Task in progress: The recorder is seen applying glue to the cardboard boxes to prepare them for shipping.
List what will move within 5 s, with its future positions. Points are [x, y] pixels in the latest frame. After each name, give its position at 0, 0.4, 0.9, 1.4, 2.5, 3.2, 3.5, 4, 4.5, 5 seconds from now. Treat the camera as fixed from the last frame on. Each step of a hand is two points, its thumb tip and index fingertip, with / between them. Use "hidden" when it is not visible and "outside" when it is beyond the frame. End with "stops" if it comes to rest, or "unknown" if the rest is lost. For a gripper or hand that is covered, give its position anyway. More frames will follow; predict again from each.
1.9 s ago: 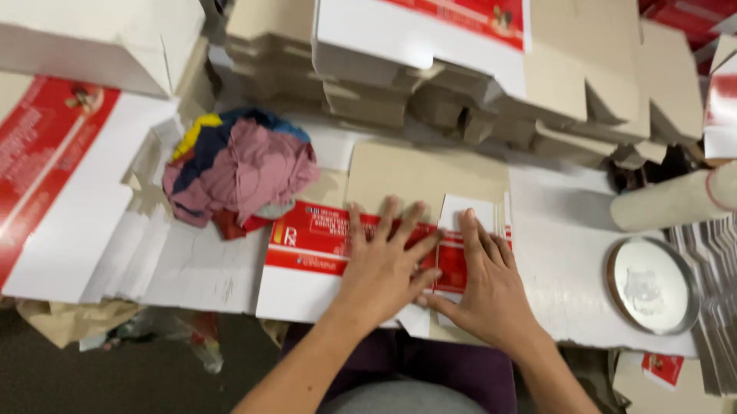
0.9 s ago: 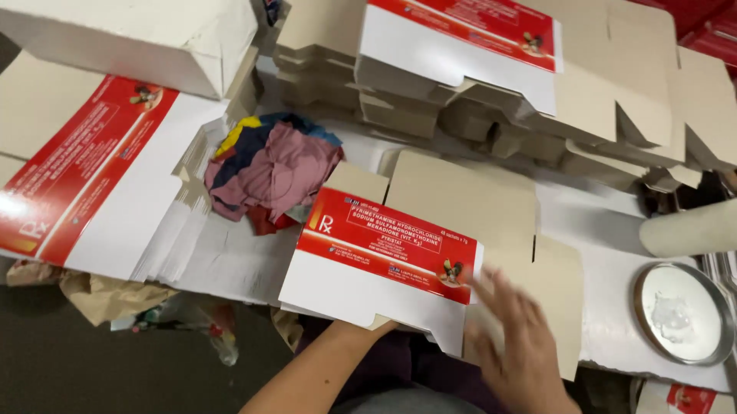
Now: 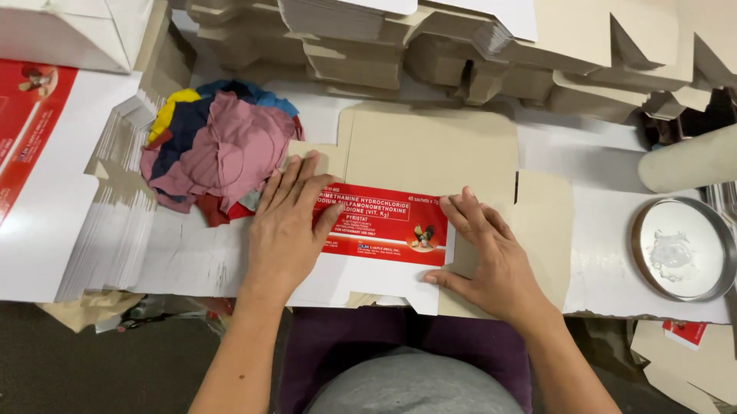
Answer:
red and white flat carton: [415, 209] [418, 211] [390, 224] [397, 222] [393, 220] [400, 221] [397, 222] [402, 220] [385, 224] [389, 220]
left hand: [340, 206]/[328, 180] [341, 200]/[322, 165] [411, 223]/[403, 193] [417, 223]/[406, 195] [428, 221]/[418, 196] [429, 219]/[420, 195] [429, 220]/[419, 194] [427, 221]/[421, 199] [426, 219]/[422, 198] [436, 223]/[423, 197]
right hand: [425, 284]/[468, 191] [427, 281]/[471, 188] [501, 281]/[560, 235] [621, 285]/[663, 261] [464, 254]/[450, 225] [470, 286]/[458, 258] [466, 244]/[451, 214] [577, 276]/[616, 246] [459, 243]/[468, 199] [425, 268]/[467, 191]

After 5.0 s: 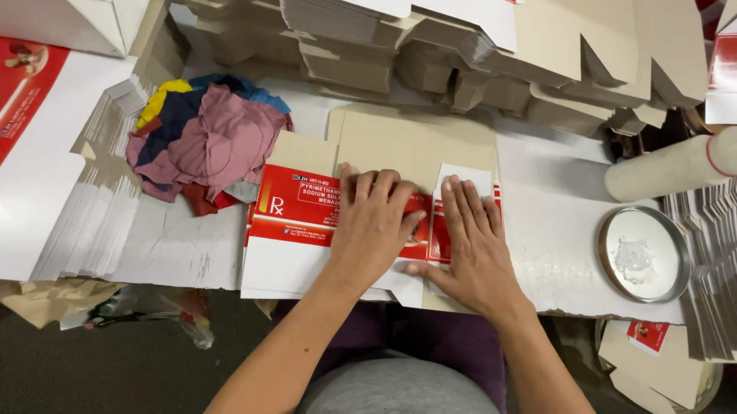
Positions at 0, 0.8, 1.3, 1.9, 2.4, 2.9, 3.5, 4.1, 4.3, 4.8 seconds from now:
multicolored cloth bundle: [208, 141] [198, 128] [369, 219] [365, 273] [283, 217] [187, 107] stops
left hand: [423, 215]/[410, 188] [229, 127]/[223, 104] [426, 250]/[423, 198] [421, 295]/[415, 256] [298, 215]/[322, 158] [311, 194]/[298, 156] [334, 195]/[317, 156] [342, 196]/[320, 164] [342, 198]/[321, 164] [339, 195]/[320, 145]
right hand: [411, 258]/[453, 183] [440, 237]/[459, 186] [453, 249]/[468, 190] [441, 232]/[466, 182] [443, 225]/[457, 177] [433, 216]/[457, 160] [405, 252]/[459, 164] [407, 257]/[458, 164] [409, 260]/[458, 165] [488, 76]/outside

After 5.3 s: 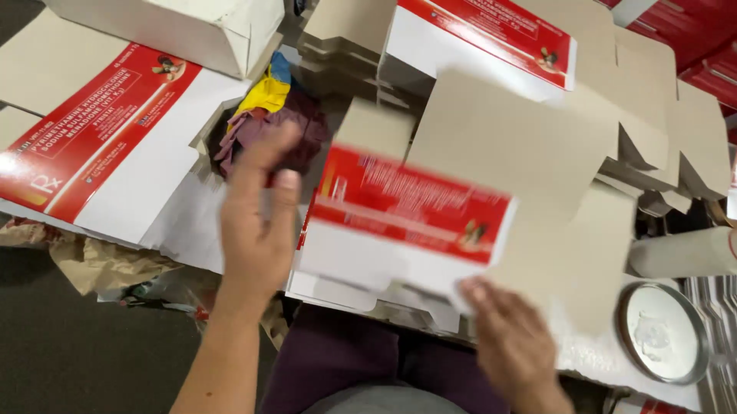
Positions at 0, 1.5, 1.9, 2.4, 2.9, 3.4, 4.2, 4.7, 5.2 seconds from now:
red and white flat carton: [466, 213] [441, 239] [442, 236] [443, 236] [424, 242] [422, 244] [433, 240] [425, 242] [426, 241]
left hand: [292, 172]/[289, 134] [374, 227]/[363, 191] [395, 229]/[375, 194] [399, 231]/[375, 194] [436, 234]/[437, 208] [440, 244]/[430, 218] [452, 241]/[448, 222] stops
right hand: [484, 315]/[467, 283] [436, 307]/[500, 216] [436, 314]/[499, 218] [437, 315]/[500, 219] [423, 315]/[484, 226] [621, 339]/[679, 324] [491, 279]/[488, 248] [483, 266]/[472, 236] [484, 323]/[465, 294]

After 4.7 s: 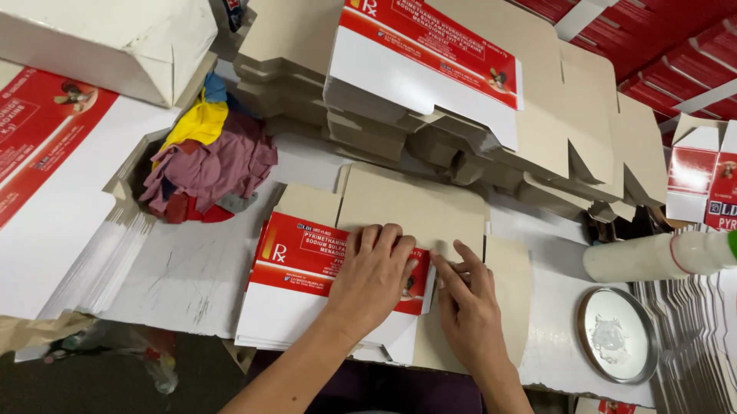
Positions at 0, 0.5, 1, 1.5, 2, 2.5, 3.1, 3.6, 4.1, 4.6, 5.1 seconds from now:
left hand: [412, 265]/[408, 241] [413, 263]/[407, 240] [413, 258]/[407, 238] [413, 259]/[406, 238] [410, 255]/[406, 238] [413, 261]/[409, 242] [410, 276]/[407, 239] [378, 253]/[357, 224] [358, 249]/[321, 199] [339, 234]/[317, 199] [419, 275]/[418, 231]
right hand: [445, 285]/[433, 255] [449, 342]/[428, 313] [436, 285]/[435, 255] [426, 341]/[424, 309] [501, 323]/[525, 292] [444, 291]/[480, 248] [413, 291]/[457, 236] [395, 320]/[455, 235] [395, 319]/[456, 234] [393, 314]/[456, 233] [440, 284]/[454, 240]

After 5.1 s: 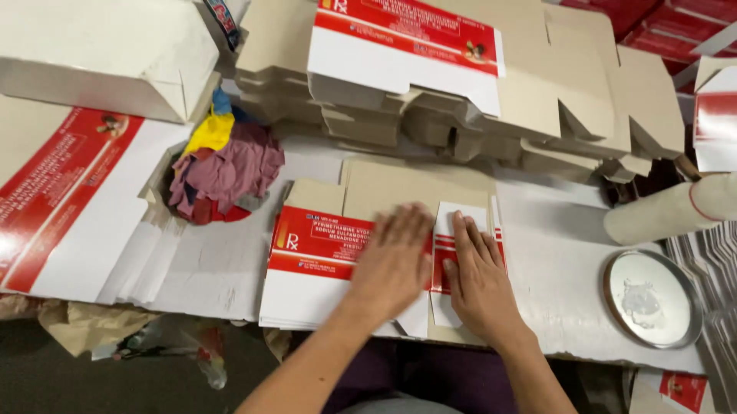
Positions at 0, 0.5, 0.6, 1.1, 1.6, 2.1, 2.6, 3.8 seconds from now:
stack of folded red and white cartons: hidden hidden hidden hidden [391, 235] [379, 299] [347, 294] [431, 276]
red and white flat carton: [386, 247] [385, 250] [385, 253] [386, 238] [390, 232] [380, 293] [345, 290] [430, 272]
left hand: [429, 255]/[425, 213] [448, 343]/[430, 285] [443, 322]/[428, 303] [347, 231]/[336, 196] [347, 226]/[324, 188] [292, 323]/[259, 280] [255, 339]/[238, 312] [315, 278]/[306, 253]
right hand: [450, 261]/[459, 217] [452, 261]/[463, 219] [443, 263]/[462, 217] [442, 254]/[466, 208] [462, 241]/[505, 205] [456, 281]/[507, 222] [454, 294]/[495, 233] [520, 302]/[621, 253]

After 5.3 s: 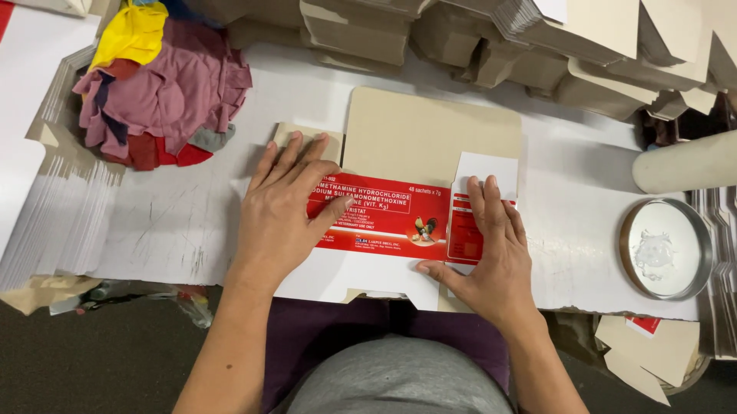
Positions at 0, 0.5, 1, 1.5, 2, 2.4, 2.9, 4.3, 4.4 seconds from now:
red and white flat carton: [386, 205] [387, 211] [386, 220] [374, 215] [374, 215] [374, 215] [374, 215] hidden hidden
red and white flat carton: [570, 12] [570, 12] [570, 12] [570, 12] [570, 12] [570, 12] [570, 12] [400, 218] [401, 212]
left hand: [347, 201]/[333, 176] [346, 195]/[329, 149] [363, 206]/[338, 145] [440, 256]/[431, 200] [323, 202]/[314, 164] [325, 200]/[307, 134] [323, 202]/[302, 142] [318, 198]/[308, 161] [318, 199]/[309, 167]
right hand: [416, 273]/[487, 182] [459, 236]/[468, 187] [443, 249]/[493, 190] [450, 241]/[461, 199] [444, 236]/[466, 192] [442, 242]/[466, 196] [443, 229]/[477, 175] [419, 268]/[467, 191] [411, 279]/[469, 189]

